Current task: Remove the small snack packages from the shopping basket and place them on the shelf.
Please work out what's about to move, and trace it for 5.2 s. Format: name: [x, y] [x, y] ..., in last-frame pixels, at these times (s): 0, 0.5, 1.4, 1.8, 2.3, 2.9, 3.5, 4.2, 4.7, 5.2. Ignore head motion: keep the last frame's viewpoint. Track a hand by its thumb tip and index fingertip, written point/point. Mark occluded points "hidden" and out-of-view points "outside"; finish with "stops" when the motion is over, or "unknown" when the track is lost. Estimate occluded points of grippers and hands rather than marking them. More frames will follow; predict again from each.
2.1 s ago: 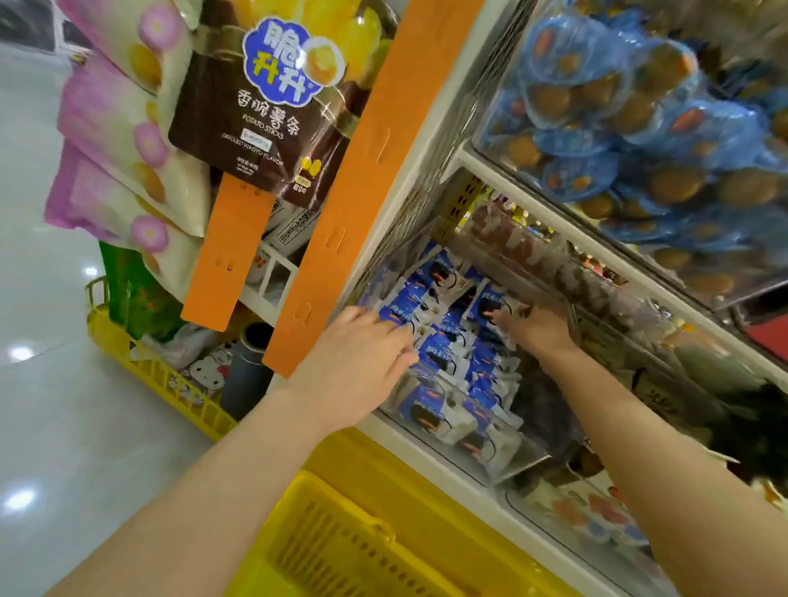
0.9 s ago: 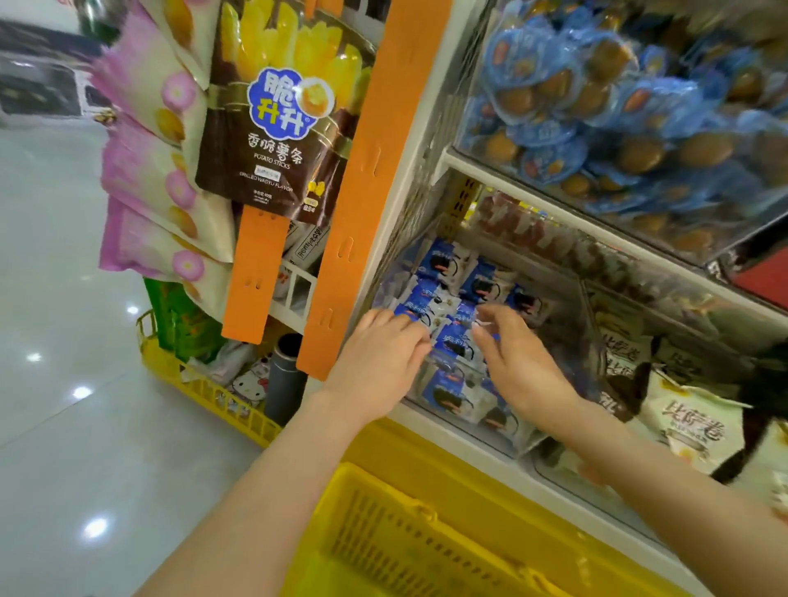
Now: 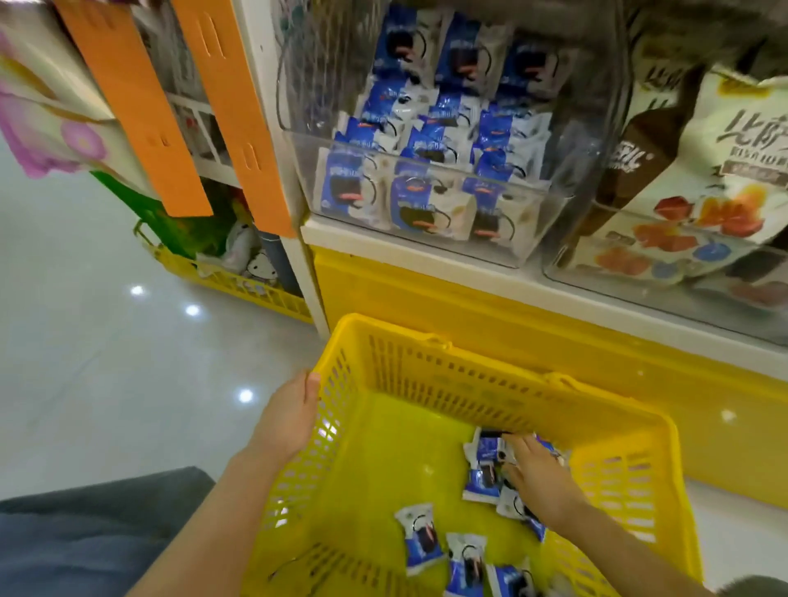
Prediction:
blue and white cookie packet: hidden [509, 464] [423, 478] [413, 481] [403, 478] [394, 482] [420, 347] [307, 144] [262, 133] [292, 135]
blue and white cookie packet: [510, 581] [510, 581] [510, 581] [510, 581] [507, 577] [476, 502] [498, 367] [410, 43] [393, 48] [398, 54]
left hand: [315, 372]/[320, 380] [319, 369]/[315, 387] [412, 458]/[416, 460] [423, 472]/[415, 467] [418, 476]/[405, 463] [411, 477]/[393, 462] [437, 364]/[402, 347] [301, 134]/[264, 125] [255, 116]/[219, 114] [285, 129]/[253, 115]
right hand: [502, 454]/[498, 425] [483, 460]/[494, 425] [430, 462]/[416, 471] [426, 476]/[431, 479] [517, 588]/[501, 555] [471, 511]/[482, 486] [489, 370]/[479, 363] [394, 37]/[427, 8] [384, 56]/[398, 34] [349, 30]/[353, 41]

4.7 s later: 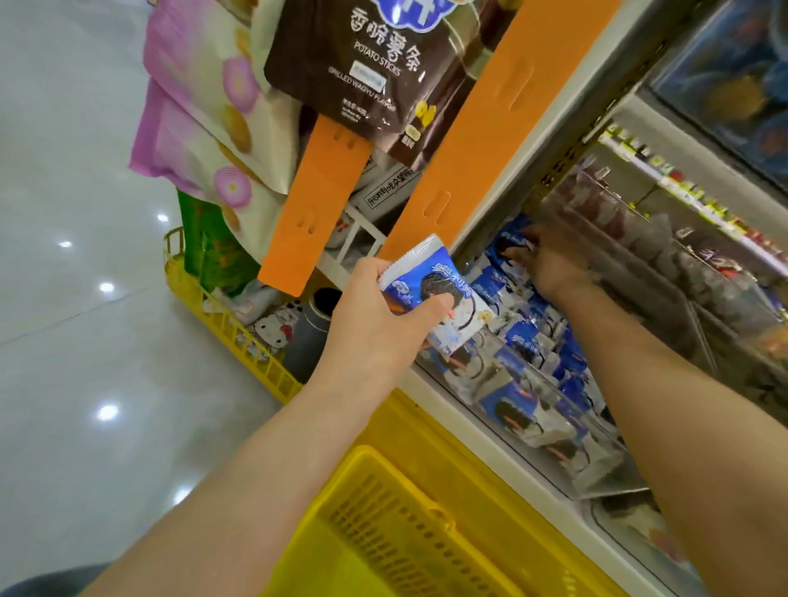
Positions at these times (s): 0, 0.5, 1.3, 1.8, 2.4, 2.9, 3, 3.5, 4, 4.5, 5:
blue and white cookie packet: [435, 295] [463, 314] [627, 314] [609, 321] [601, 316] [611, 326] stops
left hand: [450, 291]/[419, 272] [477, 320]/[452, 292] [550, 336]/[558, 320] [544, 359]/[521, 365] [543, 359]/[529, 359] [508, 446]/[495, 411] [449, 455]/[443, 430] [317, 515]/[298, 525] [320, 512]/[306, 522] [344, 537]/[348, 507] outside
right hand: [503, 246]/[515, 234] [544, 262]/[529, 260] [637, 315]/[650, 307] [607, 328]/[620, 307] [595, 306]/[606, 286] [601, 515]/[605, 455] [596, 569]/[585, 511] outside outside outside outside

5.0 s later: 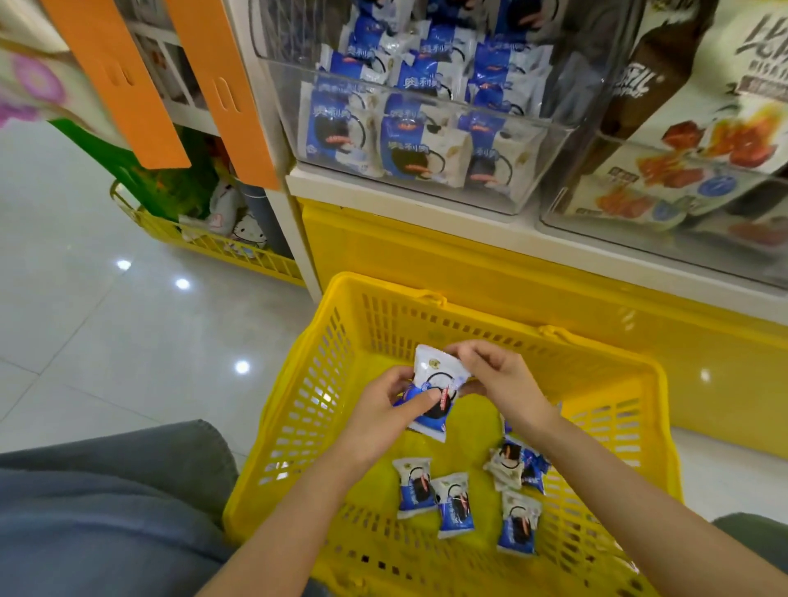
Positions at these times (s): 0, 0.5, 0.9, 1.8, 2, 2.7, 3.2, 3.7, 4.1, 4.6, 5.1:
blue and white cookie packet: [431, 391] [412, 387] [407, 400] [397, 357] [368, 308] [211, 82] [215, 77] [283, 105] [332, 106] outside [454, 1]
blue and white cookie packet: [453, 503] [451, 505] [459, 514] [458, 376] [464, 326] outside outside stops
left hand: [436, 389]/[432, 375] [412, 393]/[405, 378] [408, 403]/[398, 388] [412, 333]/[405, 326] [404, 278]/[394, 282] [268, 81]/[246, 66] [261, 71]/[241, 57] [313, 132]/[296, 70] [317, 93]/[301, 55] [392, 38]/[385, 2] [380, 64]/[391, 91]
right hand: [455, 349]/[441, 353] [448, 505]/[444, 464] [457, 509]/[460, 493] [467, 375]/[456, 359] [472, 329]/[452, 305] outside outside outside [347, 115]/[354, 78] outside [452, 10]/outside

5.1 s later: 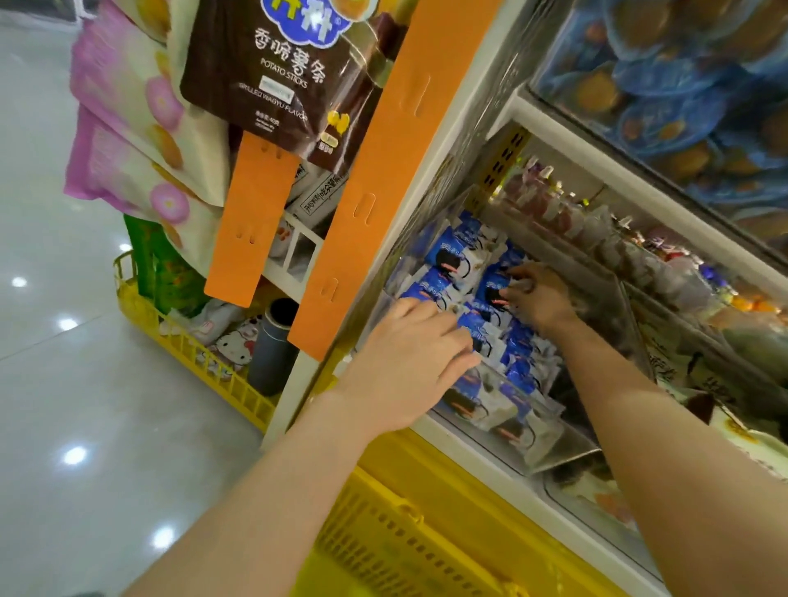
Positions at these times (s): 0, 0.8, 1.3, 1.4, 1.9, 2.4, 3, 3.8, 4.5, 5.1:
left hand: [483, 350]/[467, 351] [474, 377]/[480, 346] [292, 481]/[285, 454] [263, 504]/[258, 491] [272, 516]/[259, 538] [267, 516]/[267, 511] outside outside outside outside/[468, 575]
right hand: [499, 289]/[505, 274] [514, 414]/[516, 361] outside/[399, 586] outside outside outside outside outside outside outside

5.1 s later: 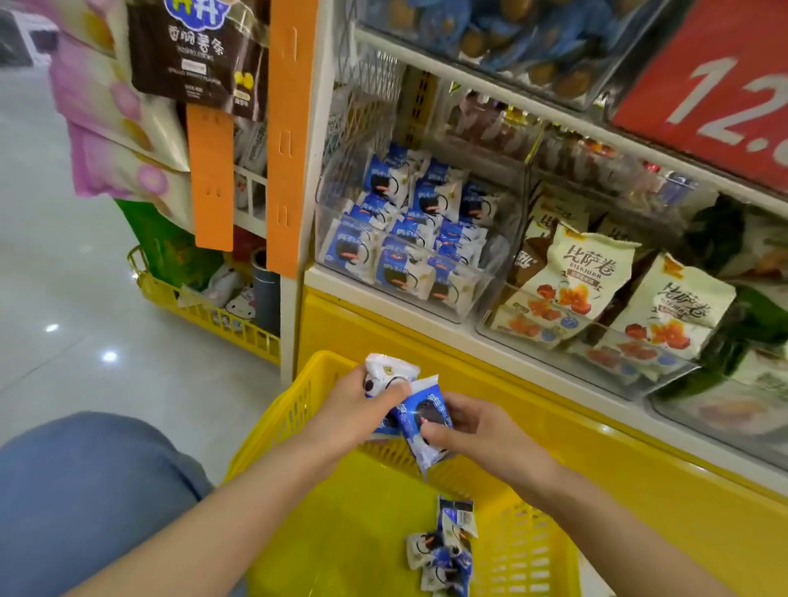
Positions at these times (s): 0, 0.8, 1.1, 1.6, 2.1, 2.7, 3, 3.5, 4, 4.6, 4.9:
blue and white cookie packet: [387, 388] [346, 225] [337, 220] [357, 232] [372, 240] [426, 179] [384, 176] [382, 177] [381, 188] stops
blue and white cookie packet: [426, 422] [469, 200] [471, 210] stops
left hand: [406, 378]/[405, 371] [371, 224]/[365, 216] [363, 218]/[359, 215] [370, 244]/[370, 227] [372, 226]/[361, 209] [381, 204]/[377, 183] [370, 215]/[374, 222] [369, 214]/[374, 222] [367, 217]/[374, 221] [366, 333]/[367, 330] [304, 383]/[299, 371]
right hand: [418, 426]/[408, 404] [463, 202]/[481, 182] [469, 214]/[475, 188] [426, 167]/[431, 161] [394, 245]/[388, 232] [430, 180]/[448, 167] [385, 178]/[398, 166] [383, 174]/[396, 165] [385, 164]/[393, 155] [435, 356]/[434, 360] [453, 479]/[453, 472]

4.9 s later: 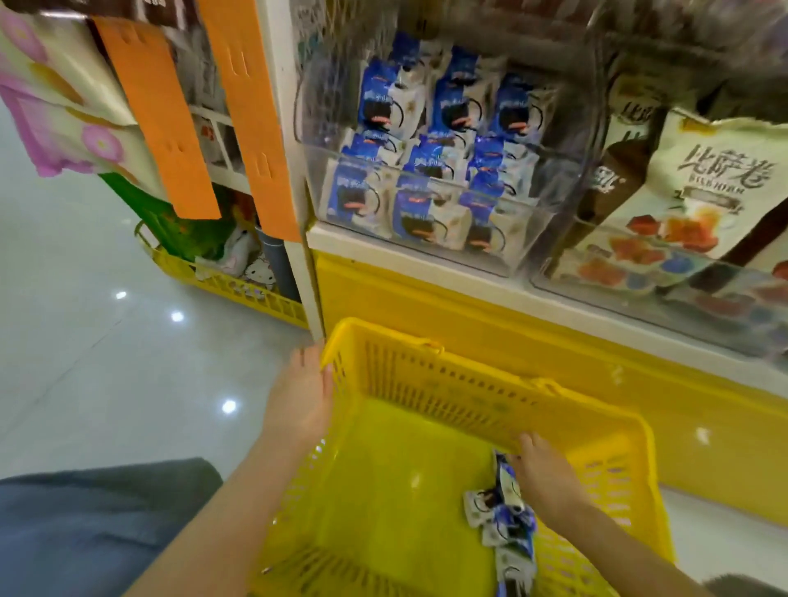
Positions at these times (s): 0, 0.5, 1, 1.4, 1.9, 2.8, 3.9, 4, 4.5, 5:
blue and white cookie packet: [507, 482] [508, 479] [491, 468] [442, 482] [435, 458] [420, 476] [338, 201] [311, 157] [275, 65] [318, 123]
blue and white cookie packet: [508, 527] [508, 527] [508, 527] [508, 527] [508, 527] [502, 498] [468, 83] [471, 61] [460, 94] [431, 86]
left hand: [328, 362]/[323, 347] [321, 364]/[320, 355] [338, 382]/[337, 356] [439, 470]/[439, 468] [441, 465]/[432, 454] [426, 476]/[416, 469] [361, 221]/[350, 195] [345, 186]/[332, 159] [336, 106]/[318, 80] [336, 138]/[348, 132]
right hand: [510, 446]/[509, 435] [482, 495]/[517, 470] [490, 462]/[492, 463] [444, 458]/[431, 456] [479, 431]/[469, 436] [494, 491]/[504, 500] [465, 89]/[486, 60] [466, 58]/[492, 52] [455, 111]/[474, 114] [417, 78]/[418, 72]

